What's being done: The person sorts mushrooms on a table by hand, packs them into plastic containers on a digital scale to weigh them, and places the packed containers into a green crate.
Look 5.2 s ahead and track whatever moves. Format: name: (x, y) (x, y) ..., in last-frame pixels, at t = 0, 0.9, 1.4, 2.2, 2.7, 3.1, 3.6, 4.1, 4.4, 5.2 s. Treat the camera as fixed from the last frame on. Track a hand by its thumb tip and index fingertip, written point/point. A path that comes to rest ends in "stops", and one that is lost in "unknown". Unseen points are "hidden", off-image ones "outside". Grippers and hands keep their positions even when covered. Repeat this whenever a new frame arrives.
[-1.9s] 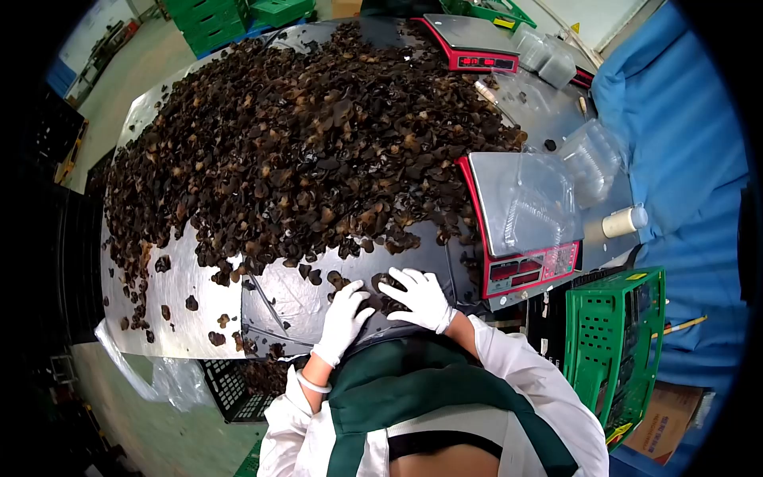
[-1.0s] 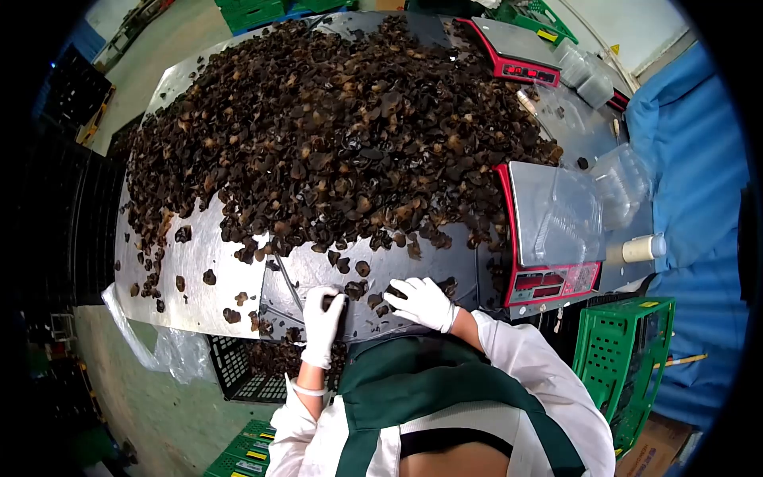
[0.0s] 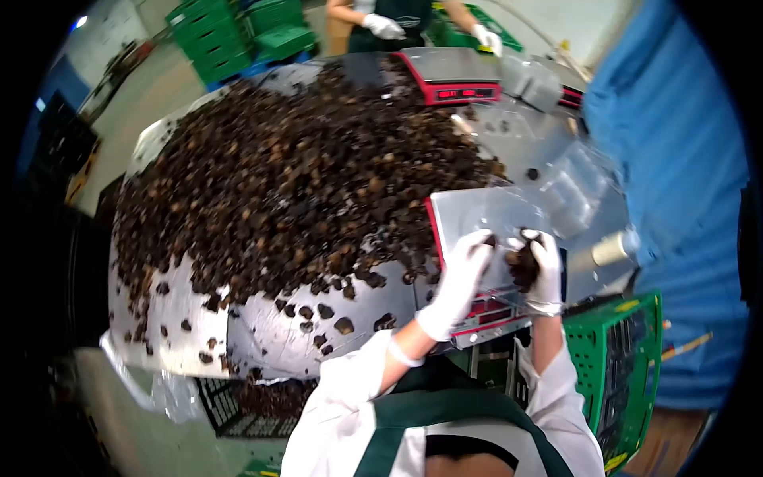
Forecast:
left hand: (487, 256)/(487, 240) (333, 359)/(318, 337) (290, 359)/(289, 350) (237, 289)/(214, 268) (260, 294)/(252, 280) (324, 330)/(321, 314) (322, 350)/(311, 325) (331, 369)/(308, 331) (328, 352)/(323, 335) (288, 304)/(310, 286)
right hand: (533, 242)/(525, 232) (356, 322)/(345, 312) (391, 319)/(390, 313) (275, 272)/(246, 228) (273, 289)/(249, 269) (337, 320)/(321, 306) (354, 317)/(340, 301) (362, 324)/(349, 303) (341, 354)/(326, 332) (389, 288)/(362, 276)

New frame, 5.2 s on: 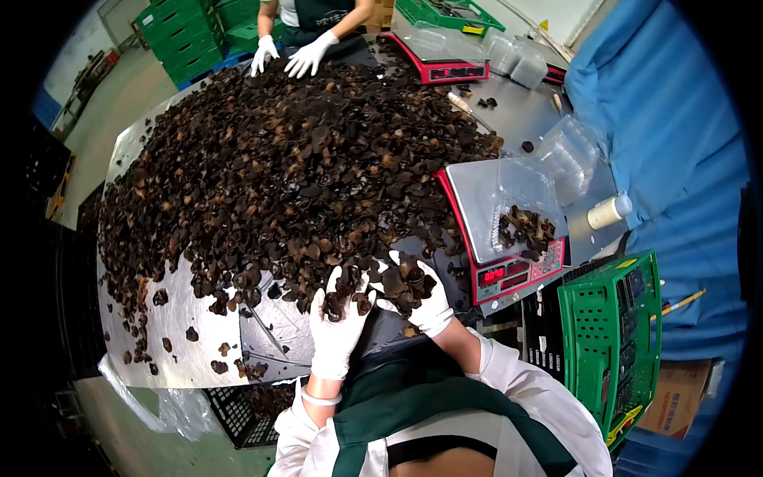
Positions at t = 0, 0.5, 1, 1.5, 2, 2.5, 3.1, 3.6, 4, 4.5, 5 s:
handful of dark mushrooms: (405, 284) (517, 234) (541, 225) hidden hidden hidden hidden hidden hidden hidden hidden
handful of dark mushrooms: (345, 293) (473, 232) (537, 220) hidden hidden hidden hidden hidden hidden hidden hidden
few brown mushroom pieces: hidden hidden hidden hidden hidden hidden hidden hidden (371, 249) (421, 260) (412, 270)
left hand: (318, 290)/(339, 269) (444, 215)/(464, 202) (534, 206)/(535, 201) (552, 198)/(552, 194) (535, 196)/(533, 197) (372, 314)/(372, 317) (324, 368)/(310, 361) (348, 333)/(351, 325) (316, 353)/(314, 346) (306, 339)/(305, 333) (400, 286)/(400, 272)
right hand: (419, 262)/(391, 253) (534, 220)/(515, 208) (562, 190)/(546, 185) (566, 191)/(557, 181) (570, 192)/(558, 182) (540, 176)/(537, 168) (543, 222)/(539, 209) (393, 296)/(387, 285) (376, 257)/(366, 245) (430, 251)/(423, 243) (432, 262)/(419, 252)

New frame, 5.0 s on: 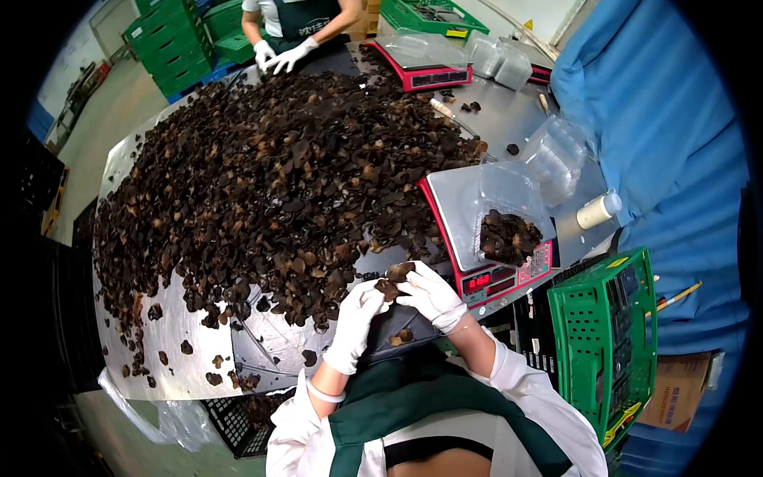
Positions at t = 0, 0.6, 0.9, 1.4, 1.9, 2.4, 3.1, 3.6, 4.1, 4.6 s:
clear plastic clamshell container: (509, 218) (509, 218) (509, 218) (509, 218) (508, 214) (501, 237) (536, 292) (637, 330) hidden hidden
few brown mushroom pieces: (393, 281) (546, 230) (535, 239) hidden hidden hidden hidden hidden hidden hidden
left hand: (382, 297)/(382, 283) (415, 279)/(420, 273) (412, 274)/(423, 269) (486, 242)/(480, 228) (478, 256)/(469, 236) (475, 266)/(472, 255) (505, 255)/(512, 238) (533, 269)/(537, 266) (500, 305)/(500, 293) (387, 352)/(380, 345)
right hand: (413, 273)/(401, 263) (547, 231)/(547, 221) (534, 245)/(540, 232) (567, 245)/(569, 238) (552, 201)/(553, 186) (536, 261)/(532, 269) (583, 288)/(591, 257) (658, 333)/(662, 335) (563, 183)/(564, 178) (574, 154)/(585, 164)

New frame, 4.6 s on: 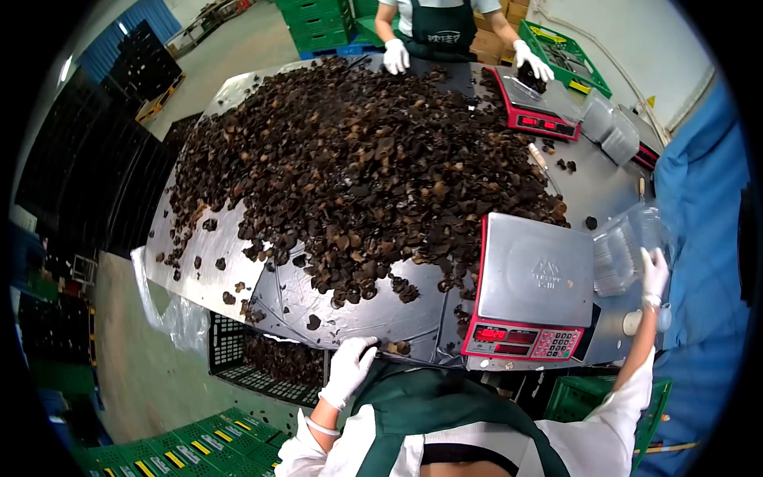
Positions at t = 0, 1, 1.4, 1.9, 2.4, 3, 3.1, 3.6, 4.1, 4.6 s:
clear plastic clamshell container: (626, 248) (545, 273) stops
handful of dark mushrooms: hidden hidden hidden hidden hidden hidden hidden (374, 313) (368, 308) (363, 295)
left hand: (375, 351)/(374, 342) (309, 286)/(301, 264) (326, 319)/(327, 300) (335, 332)/(337, 318) (329, 296)/(328, 293) (340, 292)/(340, 287) (329, 298)/(330, 294) (272, 331)/(266, 325) (335, 325)/(332, 304) (337, 310)/(340, 292)
right hand: (643, 249)/(649, 264) (333, 287)/(320, 255) (384, 317)/(385, 306) (389, 337)/(383, 319) (405, 299)/(413, 277) (374, 304)/(369, 289) (384, 311)/(385, 302) (406, 332)/(427, 288) (372, 329)/(372, 276) (360, 304)/(357, 289)

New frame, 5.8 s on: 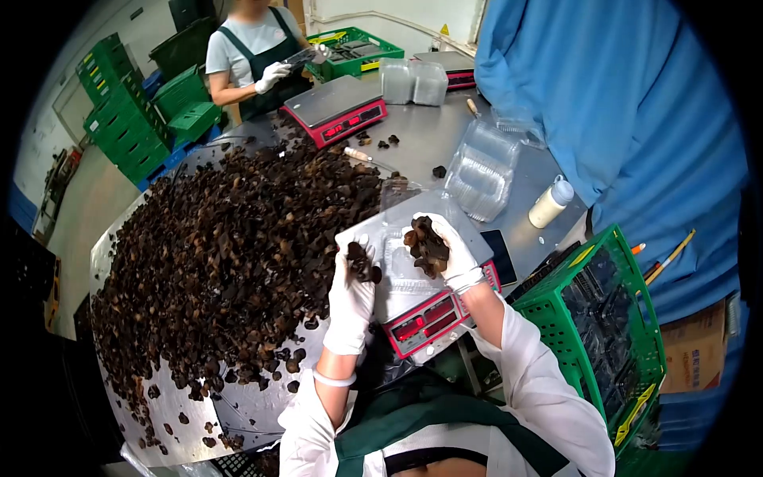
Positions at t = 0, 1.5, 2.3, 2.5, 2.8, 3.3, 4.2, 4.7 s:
handful of dark mushrooms: hidden hidden hidden hidden hidden hidden (284, 361) (338, 333)
handful of dark mushrooms: hidden hidden hidden hidden hidden hidden (255, 379) (281, 339)
left hand: (335, 254)/(349, 235) (299, 394)/(288, 380) (256, 403)/(251, 389) (236, 395)/(228, 385) (243, 363)/(230, 356) (269, 394)/(243, 374) (243, 376)/(251, 368) (263, 335)/(274, 316)
right hand: (435, 223)/(417, 218) (291, 370)/(273, 359) (275, 385)/(254, 382) (268, 362)/(239, 357) (246, 350)/(238, 349) (272, 375)/(255, 354) (276, 359)/(271, 350) (336, 318)/(321, 320)

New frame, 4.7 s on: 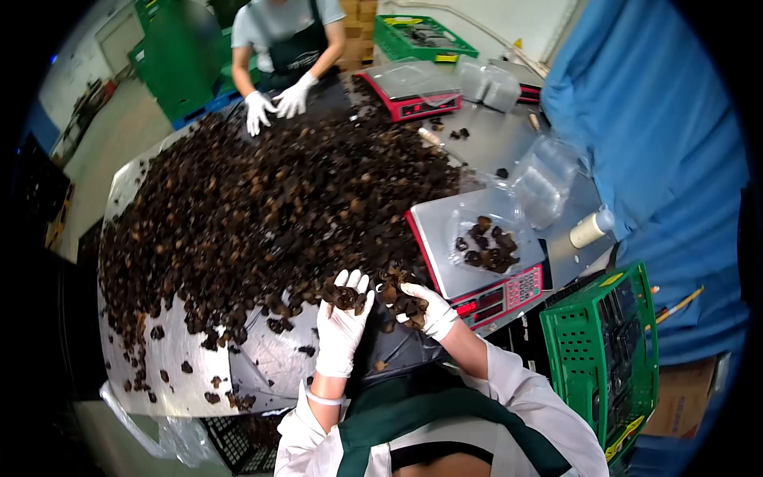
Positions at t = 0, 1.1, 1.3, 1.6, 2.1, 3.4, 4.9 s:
handful of dark mushrooms: (403, 301) (507, 230) (514, 223) (508, 222) (499, 224) hidden hidden
handful of dark mushrooms: (345, 297) (492, 229) (484, 229) hidden hidden hidden hidden
left hand: (325, 289)/(342, 271) (494, 226)/(492, 217) (490, 227)/(486, 218) (494, 230)/(491, 219) (490, 225)/(486, 218) (256, 423)/(255, 416) (332, 343)/(329, 330)
right hand: (405, 285)/(387, 285) (506, 215)/(488, 224) (518, 211)/(495, 216) (509, 222)/(494, 225) (505, 219)/(489, 211) (467, 181)/(464, 166) (380, 283)/(372, 257)

